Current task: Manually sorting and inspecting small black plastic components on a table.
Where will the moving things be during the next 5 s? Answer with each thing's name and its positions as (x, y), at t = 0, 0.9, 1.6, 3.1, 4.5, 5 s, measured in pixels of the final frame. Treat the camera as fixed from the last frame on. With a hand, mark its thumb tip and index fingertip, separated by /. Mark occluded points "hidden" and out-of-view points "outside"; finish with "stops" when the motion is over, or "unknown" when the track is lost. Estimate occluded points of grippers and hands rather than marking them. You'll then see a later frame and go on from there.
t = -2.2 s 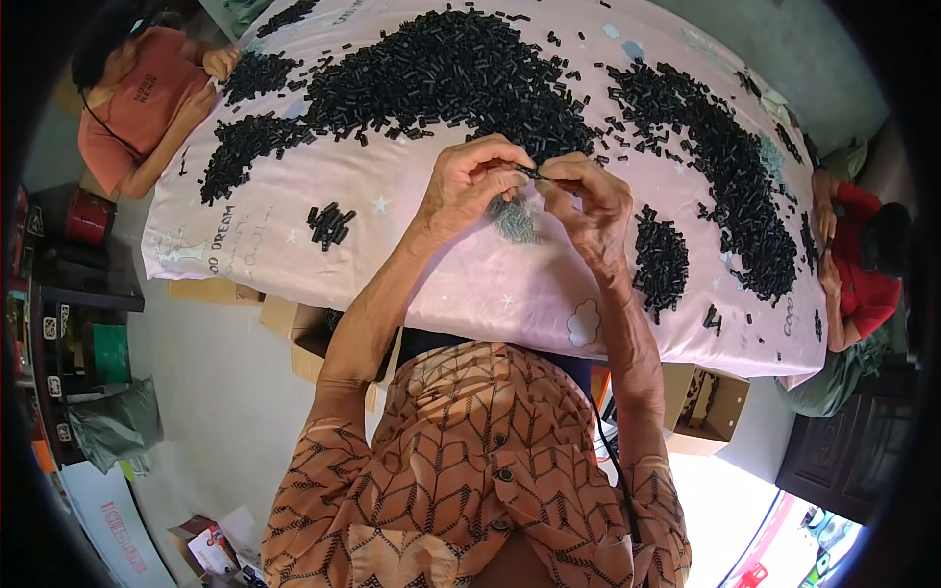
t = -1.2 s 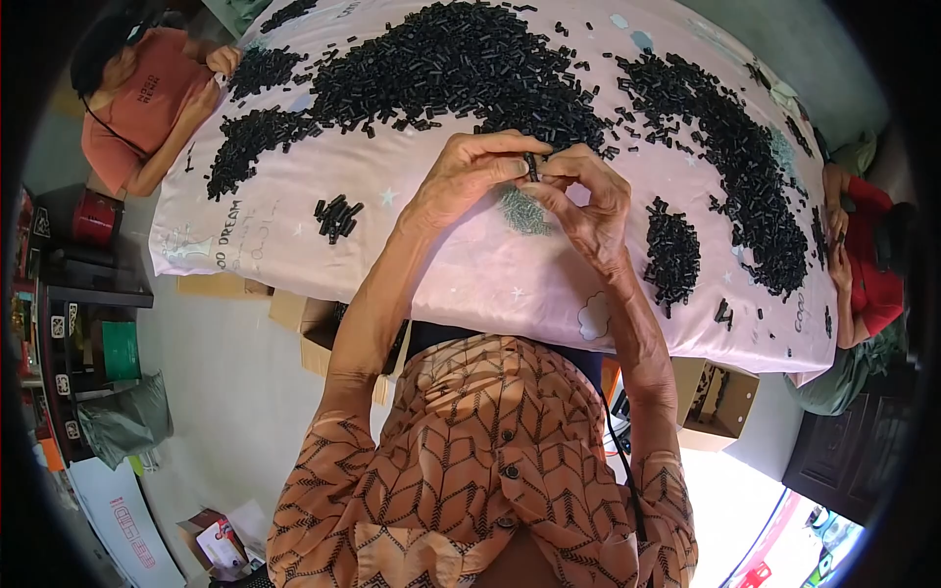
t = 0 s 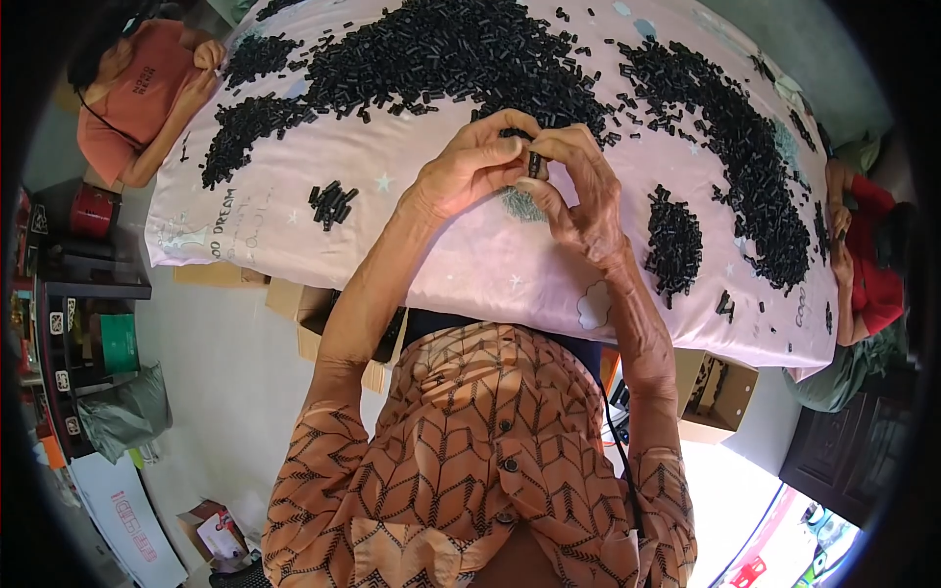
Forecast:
small black plastic clip: (534, 163) (531, 158) (352, 192) hidden hidden hidden
small black plastic clip: hidden hidden hidden (516, 125) (534, 146) (540, 146)
left hand: (514, 141)/(535, 129) (528, 154)/(537, 130) (342, 184)/(347, 175) (511, 131)/(517, 120) (538, 161)/(541, 141) (541, 162)/(544, 148)
right hand: (521, 182)/(537, 148) (521, 179)/(538, 135) (576, 129)/(588, 117) (543, 170)/(540, 170) (555, 146)/(549, 136) (553, 150)/(550, 142)

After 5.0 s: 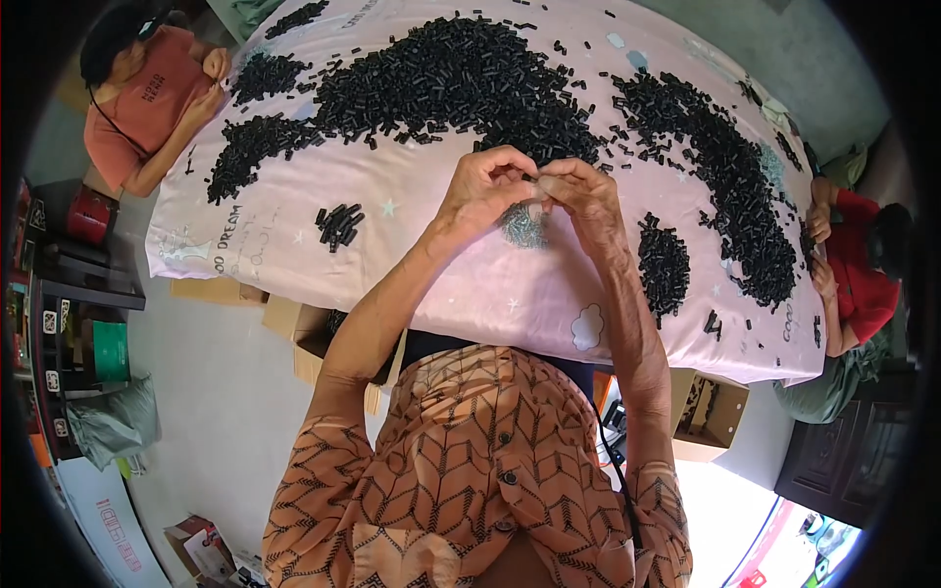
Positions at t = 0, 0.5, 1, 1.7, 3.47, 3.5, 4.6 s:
left hand: (530, 192)/(533, 179) (524, 181)/(527, 171) (527, 181)/(531, 169) (523, 176)/(527, 169) (520, 179)/(519, 166) (518, 177)/(518, 164) (506, 165)/(510, 156)

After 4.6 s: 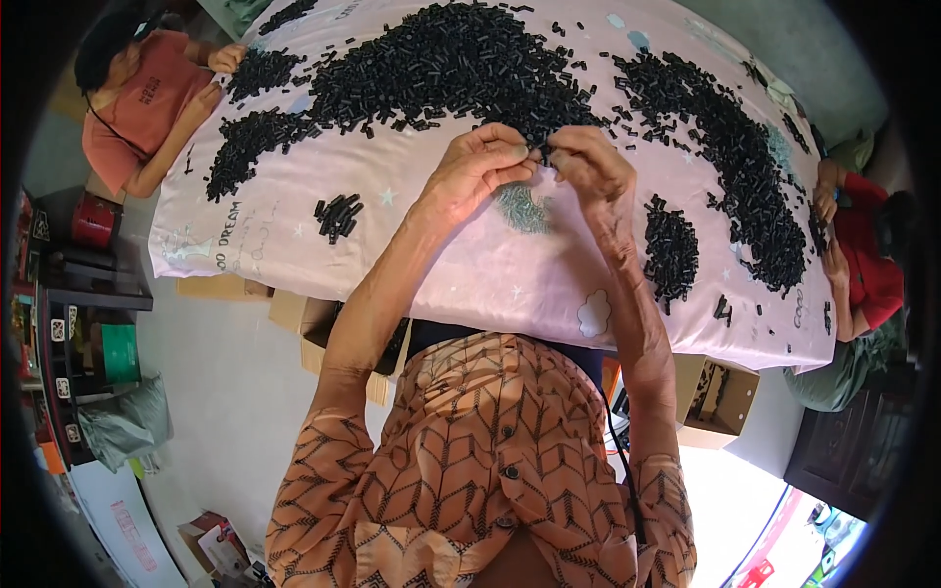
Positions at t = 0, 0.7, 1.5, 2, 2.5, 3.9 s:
small black plastic clip: (532, 148) (484, 116) (502, 126) (525, 145) (530, 146) (540, 156)
left hand: (513, 147)/(518, 138) (472, 116)/(489, 106) (494, 133)/(505, 118) (514, 150)/(526, 135) (522, 150)/(531, 136) (535, 166)/(544, 149)
right hand: (564, 158)/(558, 143) (605, 147)/(603, 140) (592, 179)/(597, 183) (607, 179)/(604, 181) (570, 159)/(570, 145) (566, 159)/(561, 158)

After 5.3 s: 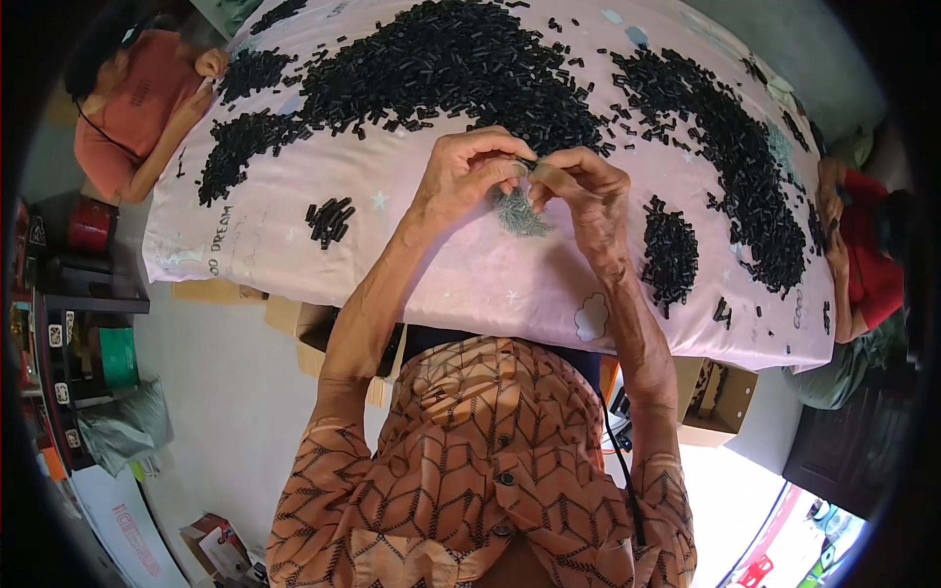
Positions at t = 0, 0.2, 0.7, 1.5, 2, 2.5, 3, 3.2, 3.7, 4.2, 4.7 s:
small black plastic clip: (529, 163) (526, 158) (528, 161) (530, 177) (531, 181) (532, 184) (533, 184) (537, 183) (528, 182) (366, 166) hidden
left hand: (515, 168)/(529, 160) (518, 161)/(533, 149) (513, 161)/(525, 143) (520, 182)/(527, 157) (520, 184)/(518, 163) (518, 163)/(525, 157) (520, 159)/(531, 160) (521, 157)/(534, 160) (519, 173)/(530, 158) (378, 177)/(383, 159) (316, 195)/(317, 186)
right hand: (543, 173)/(541, 173) (544, 168)/(541, 166) (531, 183)/(539, 176) (508, 204)/(537, 152) (506, 204)/(532, 163) (509, 200)/(535, 168) (513, 200)/(537, 173) (521, 196)/(541, 178) (515, 194)/(531, 170) (540, 163)/(558, 139) (616, 146)/(617, 147)

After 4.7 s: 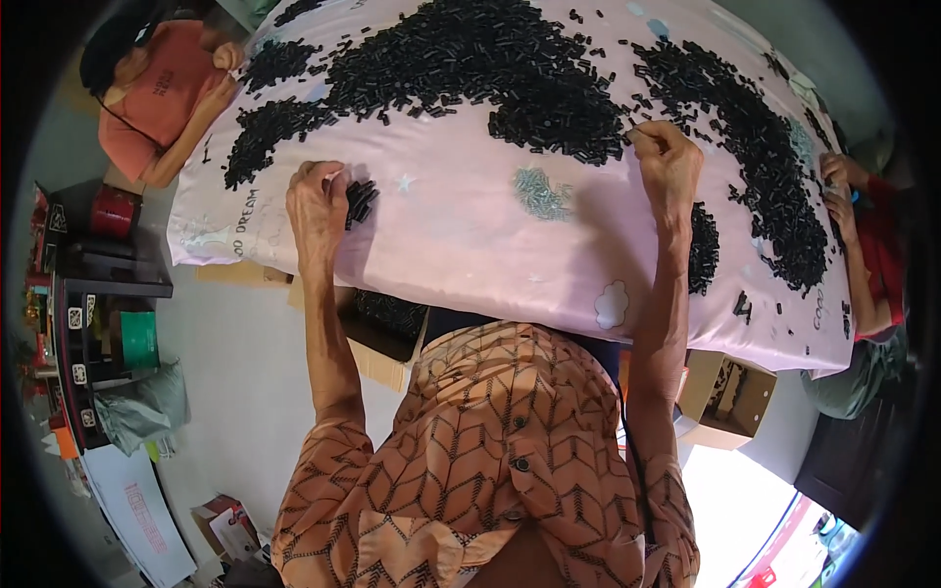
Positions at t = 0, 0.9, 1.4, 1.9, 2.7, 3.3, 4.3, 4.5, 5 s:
small black plastic clip: hidden (534, 144) (544, 147) (538, 151) (492, 116) (511, 117) (532, 137) (535, 140) (534, 147)
left hand: (342, 177)/(343, 168) (521, 139)/(532, 130) (531, 160)/(538, 148) (534, 162)/(540, 143) (493, 117)/(504, 102) (505, 122)/(515, 106) (517, 134)/(528, 128) (520, 137)/(532, 131) (528, 152)/(536, 138)
right hand: (639, 134)/(640, 136) (550, 162)/(550, 156) (570, 152)/(565, 139) (559, 160)/(559, 150) (556, 153)/(546, 147) (544, 156)/(544, 152) (566, 148)/(565, 142) (560, 157)/(559, 144) (556, 166)/(556, 147)

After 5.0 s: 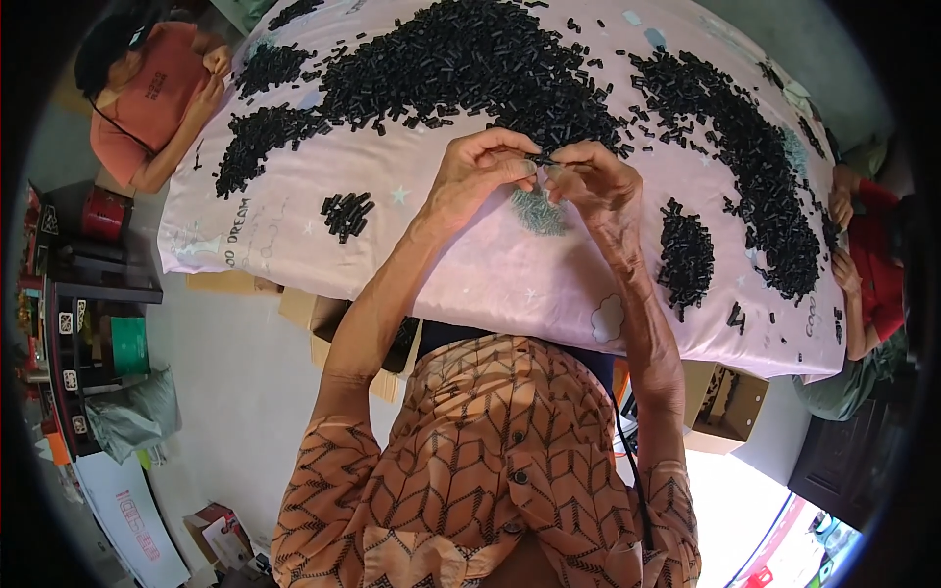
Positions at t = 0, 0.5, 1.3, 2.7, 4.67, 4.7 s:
small black plastic clip: (537, 159) (543, 163) (535, 164) (537, 173) (533, 192) (533, 193)
left hand: (530, 164)/(538, 150) (533, 169)/(541, 155) (527, 168)/(538, 159) (527, 172)/(543, 155) (524, 198)/(534, 168) (524, 198)/(534, 168)
right hand: (558, 179)/(559, 160) (567, 182)/(564, 171) (551, 187)/(551, 172) (538, 193)/(549, 184) (513, 219)/(538, 175) (514, 219)/(538, 176)

